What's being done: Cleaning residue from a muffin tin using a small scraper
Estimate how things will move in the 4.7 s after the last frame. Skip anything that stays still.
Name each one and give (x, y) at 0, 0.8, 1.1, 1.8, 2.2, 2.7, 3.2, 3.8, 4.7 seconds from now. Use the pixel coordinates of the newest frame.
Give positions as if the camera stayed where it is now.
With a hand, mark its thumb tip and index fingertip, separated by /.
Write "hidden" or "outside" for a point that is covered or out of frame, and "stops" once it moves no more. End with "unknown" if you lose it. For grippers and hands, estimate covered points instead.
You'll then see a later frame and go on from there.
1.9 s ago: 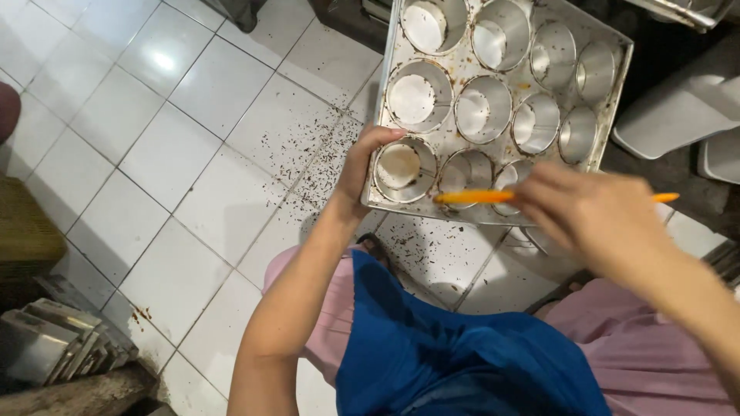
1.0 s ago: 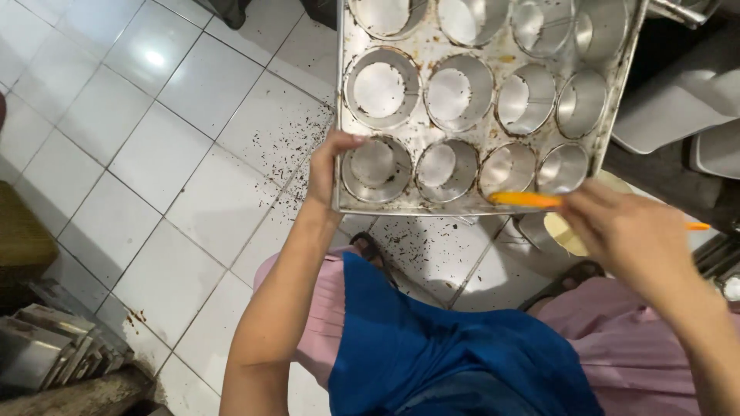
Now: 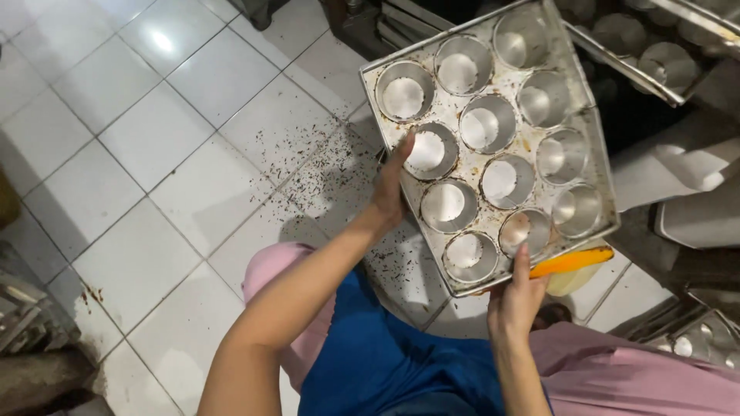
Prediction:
metal twelve-cup muffin tin: (495, 150) (501, 143) (497, 139) (485, 142) (496, 154) (488, 156) (479, 147) (476, 148) (499, 164)
orange plastic scraper: (549, 267) (497, 214) (476, 228) (481, 232) (485, 241) (499, 236) (452, 232) (457, 240) (484, 240)
left hand: (403, 132)/(414, 125) (426, 149)/(428, 124) (424, 147)/(434, 139) (421, 144)/(408, 122) (418, 145)/(416, 128) (413, 145)/(406, 130) (408, 155)/(399, 139) (404, 151)/(397, 139) (422, 173)/(418, 139)
right hand: (530, 250)/(540, 247) (491, 213)/(492, 238) (471, 232)/(474, 252) (485, 239)/(477, 211) (496, 230)/(469, 205) (502, 235)/(492, 205) (450, 236)/(450, 250) (459, 239)/(450, 231) (489, 234)/(468, 216)

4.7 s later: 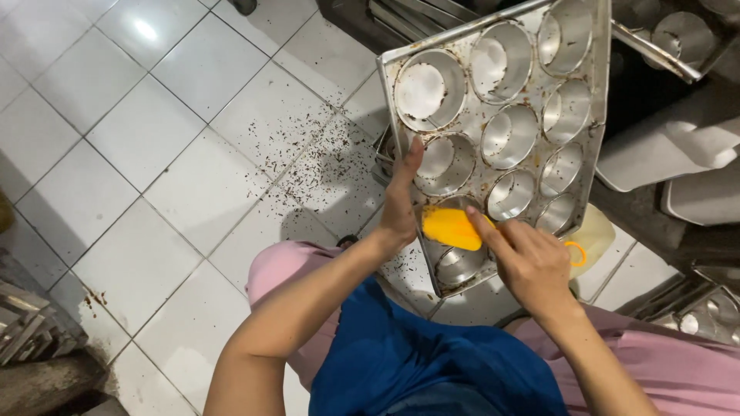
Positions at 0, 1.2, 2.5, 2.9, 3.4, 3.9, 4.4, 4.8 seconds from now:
metal twelve-cup muffin tin: (508, 156) (493, 154) (492, 138) (489, 156) (494, 173) (497, 177) (499, 183) (499, 184)
orange plastic scraper: (491, 237) (528, 219) (585, 169) (567, 169) (551, 162) (505, 176) (523, 162) (539, 152)
left hand: (426, 168)/(420, 129) (399, 134)/(402, 116) (409, 135)/(408, 120) (400, 131)/(400, 111) (413, 131)/(417, 116) (422, 132)/(422, 114) (424, 125)/(443, 110) (425, 125)/(455, 116)
right hand: (497, 230)/(474, 211) (525, 222)/(532, 226) (571, 169)/(574, 179) (549, 170)/(561, 180) (523, 183)/(525, 171) (516, 203)/(474, 186) (533, 192)/(488, 178) (539, 192)/(497, 175)

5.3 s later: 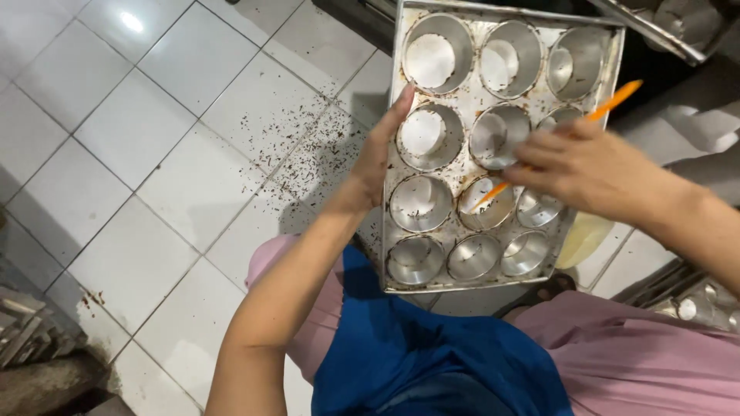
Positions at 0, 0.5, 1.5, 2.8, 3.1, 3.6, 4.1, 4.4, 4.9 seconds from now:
metal twelve-cup muffin tin: (491, 159) (486, 154) (460, 109) (449, 94) (458, 93) (469, 120) (475, 131) (474, 142) (472, 141)
orange plastic scraper: (553, 148) (537, 153) (476, 205) (521, 195) (522, 194) (567, 173) (528, 186) (540, 174) (527, 179)
left hand: (412, 98)/(434, 84) (413, 96)/(422, 80) (370, 98)/(367, 80) (358, 144)/(355, 115) (360, 109)/(368, 78) (366, 74)/(370, 61) (391, 79)/(398, 71) (392, 84)/(411, 77) (392, 83)/(402, 71)
right hand: (553, 183)/(510, 167) (536, 174)/(502, 154) (482, 216)/(482, 201) (509, 194)/(505, 219) (522, 194)/(528, 203) (544, 181)/(548, 174) (506, 200)/(507, 191) (519, 195)/(509, 184) (520, 205)/(488, 194)

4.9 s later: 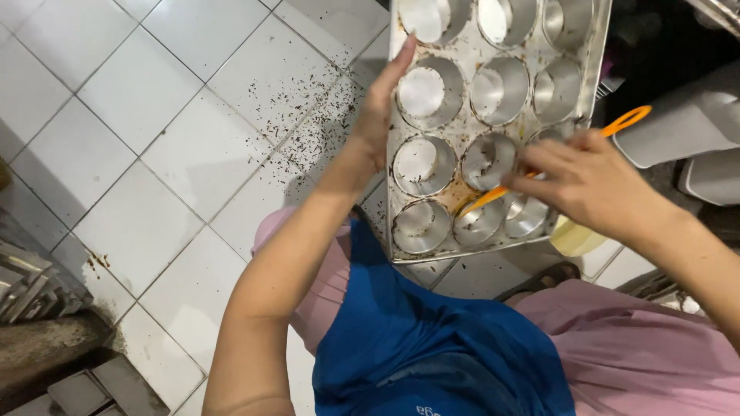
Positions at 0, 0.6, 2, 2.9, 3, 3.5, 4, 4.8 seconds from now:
metal twelve-cup muffin tin: (494, 118) (503, 118) (514, 126) (454, 60) (458, 61) (464, 61) (473, 75) (485, 75)
orange plastic scraper: (548, 163) (523, 161) (492, 193) (521, 236) (516, 236) (491, 208) (539, 191) (510, 203)
left hand: (412, 48)/(422, 40) (416, 50)/(427, 33) (436, 48)/(448, 39) (321, 28)/(336, 17) (326, 30)/(347, 17) (340, 43)/(335, 24) (353, 35)/(367, 24) (375, 52)/(375, 33)
right hand: (539, 190)/(505, 177) (526, 179)/(493, 179) (521, 208)/(467, 206) (530, 243)/(516, 209) (523, 243)/(512, 209) (502, 224)/(501, 187) (531, 192)/(540, 194) (499, 209)/(502, 222)

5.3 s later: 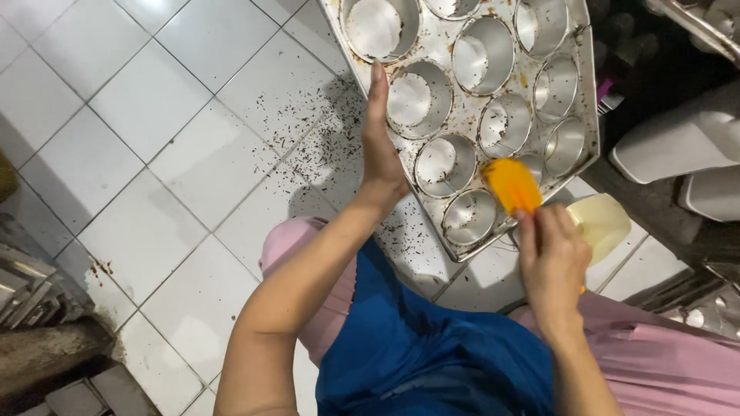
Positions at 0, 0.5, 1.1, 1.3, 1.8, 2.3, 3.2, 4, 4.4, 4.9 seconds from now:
metal twelve-cup muffin tin: (490, 95) (487, 98) (522, 140) (524, 151) (517, 147) (505, 124) (504, 135) (511, 139) (515, 145) (519, 149)
orange plastic scraper: (527, 214) (526, 211) (545, 182) (538, 176) (541, 185) (490, 231) (512, 195) (520, 195) (508, 197) (509, 191)
left hand: (381, 84)/(380, 62) (383, 78)/(385, 56) (427, 90)/(441, 70) (437, 96)/(446, 75) (428, 85)/(444, 73) (419, 77)/(425, 53) (429, 76)/(446, 53) (435, 80)/(450, 59) (438, 81)/(453, 59) (447, 82)/(463, 61)
right hand: (516, 216)/(521, 223) (518, 210)/(521, 220) (533, 182)/(553, 190) (527, 179)/(539, 175) (527, 188)/(538, 189) (484, 234)/(493, 234) (492, 204)/(495, 195) (501, 210)/(497, 193) (488, 212)/(490, 202) (500, 212)/(478, 194)

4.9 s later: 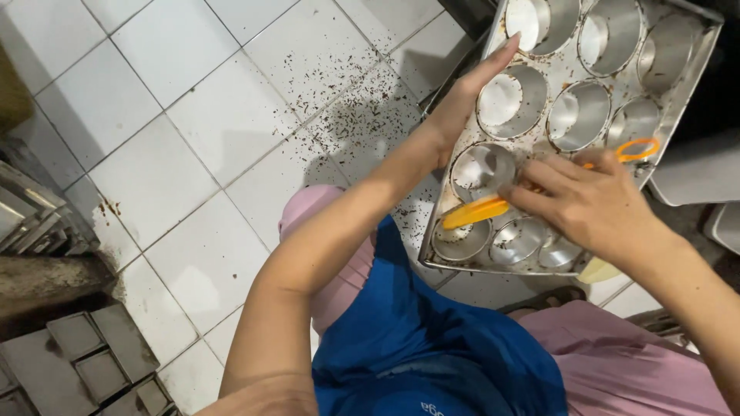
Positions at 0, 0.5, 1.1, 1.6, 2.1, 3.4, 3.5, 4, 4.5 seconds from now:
metal twelve-cup muffin tin: (567, 141) (573, 150) (557, 96) (564, 81) (555, 78) (571, 117) (573, 124) (556, 126) (560, 147)
orange plastic scraper: (543, 185) (506, 200) (551, 197) (499, 227) (496, 236) (598, 158) (605, 153) (601, 153) (581, 140)
left hand: (511, 55)/(519, 40) (523, 69)/(537, 44) (467, 31)/(472, 5) (451, 33)/(458, 8) (447, 56)/(444, 30) (493, 67)/(487, 46) (494, 71)/(492, 50) (503, 70)/(505, 47) (518, 81)/(519, 62)
right hand: (530, 205)/(510, 184) (522, 211)/(479, 210) (546, 204)/(553, 202) (503, 228)/(502, 212) (501, 244)/(497, 210) (571, 160)/(577, 143) (571, 155)/(576, 144) (561, 161)/(561, 149) (552, 150)/(547, 137)

